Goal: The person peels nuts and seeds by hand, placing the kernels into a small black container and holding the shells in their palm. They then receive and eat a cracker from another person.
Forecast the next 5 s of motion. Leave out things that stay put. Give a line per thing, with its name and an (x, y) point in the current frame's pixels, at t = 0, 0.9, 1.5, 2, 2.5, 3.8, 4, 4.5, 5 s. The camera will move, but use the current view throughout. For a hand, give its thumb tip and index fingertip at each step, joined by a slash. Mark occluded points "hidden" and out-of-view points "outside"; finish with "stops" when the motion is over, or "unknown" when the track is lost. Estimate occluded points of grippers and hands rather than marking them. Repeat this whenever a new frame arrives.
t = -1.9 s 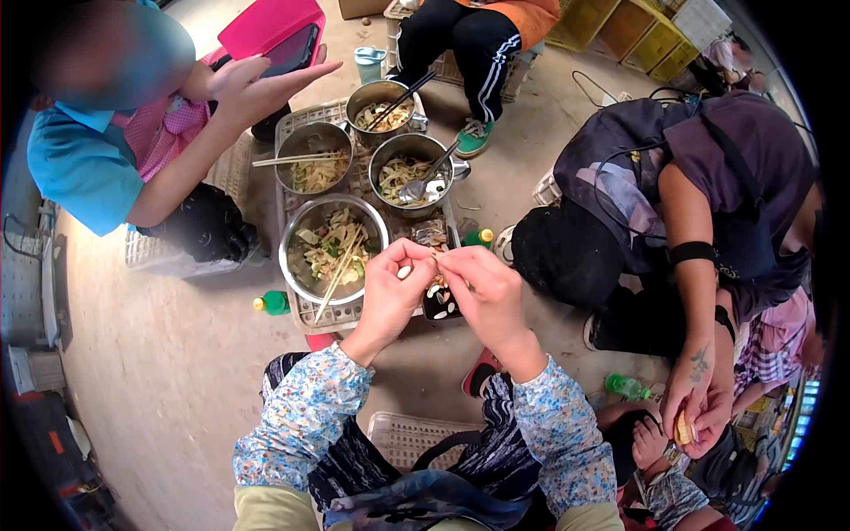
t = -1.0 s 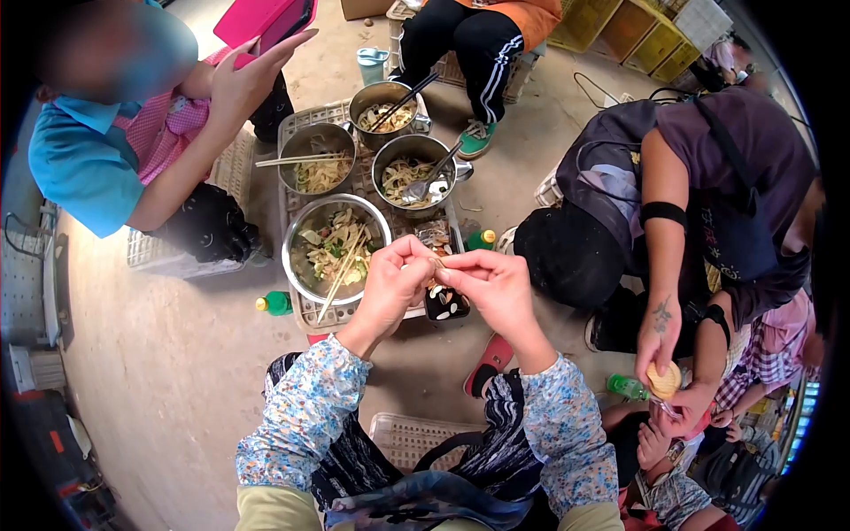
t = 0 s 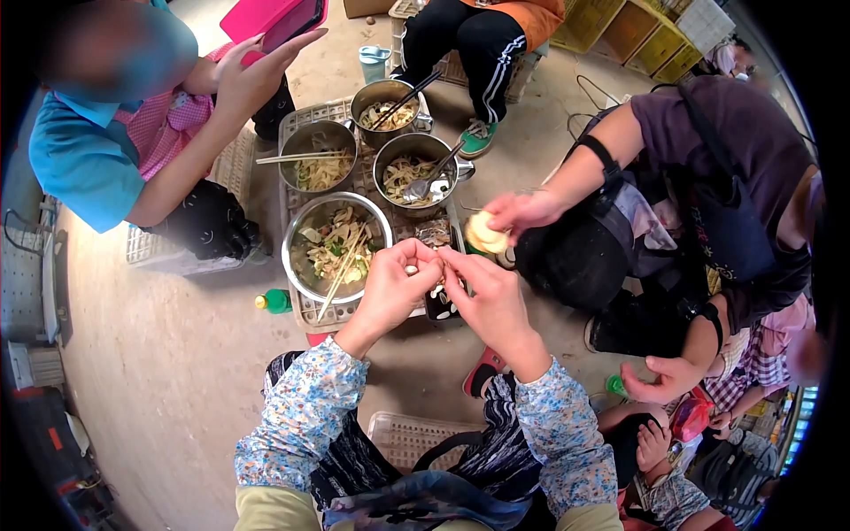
round yellow cracker: hidden hidden (517, 275) (517, 275) (517, 275) (479, 267) (450, 271) (435, 273) (422, 273)
white pumpkin seed: (410, 269) (422, 269) (431, 266) (440, 262) hidden hidden (498, 242) (483, 254) (468, 265)
left hand: (438, 265)/(437, 266) (411, 231)/(444, 232) (399, 219)/(459, 222) (419, 237)/(451, 239) (435, 255)/(445, 252) (456, 233)/(494, 232) (454, 239)/(469, 237) (456, 263)/(466, 260) (446, 272)/(457, 268)
right hand: (449, 274)/(448, 250) (521, 496)/(500, 486) (440, 283)/(444, 268) (442, 271)/(439, 251) (448, 270)/(450, 260) (509, 263)/(508, 252) (499, 252)/(500, 238) (469, 271)/(464, 255) (462, 279)/(456, 268)

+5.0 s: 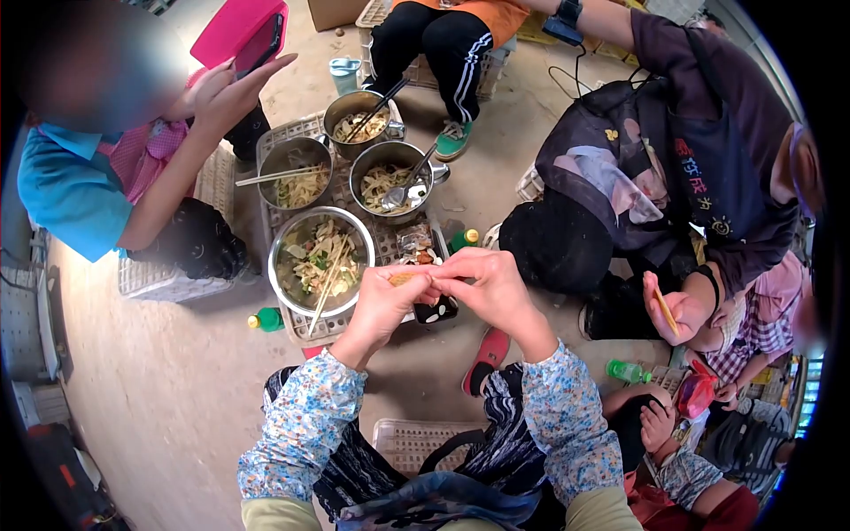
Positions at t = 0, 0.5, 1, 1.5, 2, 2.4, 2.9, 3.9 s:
round yellow cracker: (401, 279) (401, 279) (396, 275) (395, 274) (392, 271) (376, 263) (395, 277) (402, 272)
white pumpkin seed: (448, 267) (435, 279) (436, 273) (433, 270) (445, 269) (437, 261) hidden hidden
left hand: (427, 275)/(438, 271) (427, 277)/(440, 270) (421, 271)/(434, 263) (420, 259)/(426, 257) (426, 264)/(428, 258) (405, 250)/(409, 246) (411, 254)/(421, 257) (390, 239)/(429, 227)
right hand: (443, 281)/(436, 270) (442, 280)/(437, 268) (441, 278)/(435, 266) (438, 272)/(433, 258) (435, 275)/(428, 261) (439, 263)/(433, 255) (431, 270)/(431, 253) (446, 277)/(444, 255)

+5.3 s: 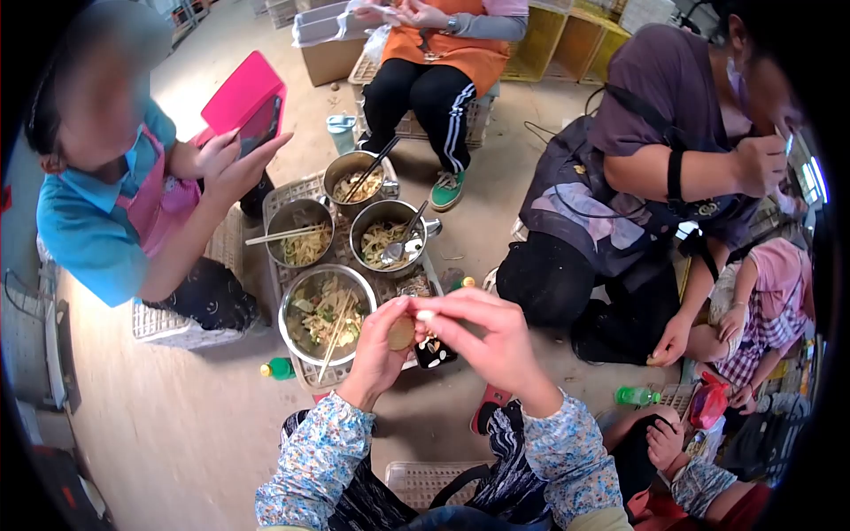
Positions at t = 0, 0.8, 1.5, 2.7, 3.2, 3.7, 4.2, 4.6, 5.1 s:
round yellow cracker: (400, 333) (426, 341) (429, 342) (426, 345) (429, 346) (409, 321) (405, 323) (402, 324) (398, 326)
white pumpkin seed: (424, 315) hidden hidden hidden hidden (462, 288) (431, 312) stops
left hand: (402, 298)/(421, 305) (427, 310)/(439, 314) (434, 314)/(446, 316) (436, 316)/(449, 320) (439, 318)/(452, 322) (438, 309)/(438, 293) (431, 320)/(431, 302) (433, 324)/(434, 308) (429, 314)/(431, 303)
right hand: (436, 329)/(428, 308) outside outside outside outside (478, 292)/(461, 291) (445, 309)/(435, 305) stops

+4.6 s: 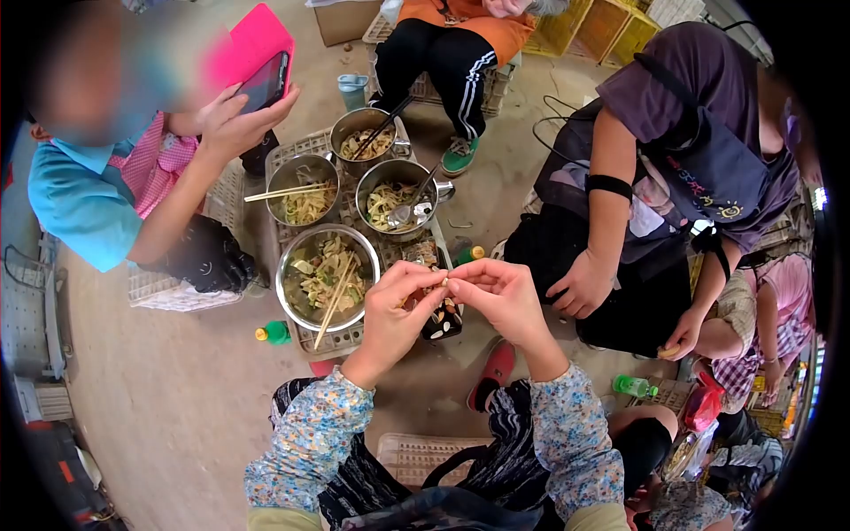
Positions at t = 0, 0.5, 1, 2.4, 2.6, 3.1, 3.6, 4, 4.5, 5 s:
right hand: (456, 282)/(451, 275) (451, 281)/(447, 271) (449, 287)/(448, 273) stops

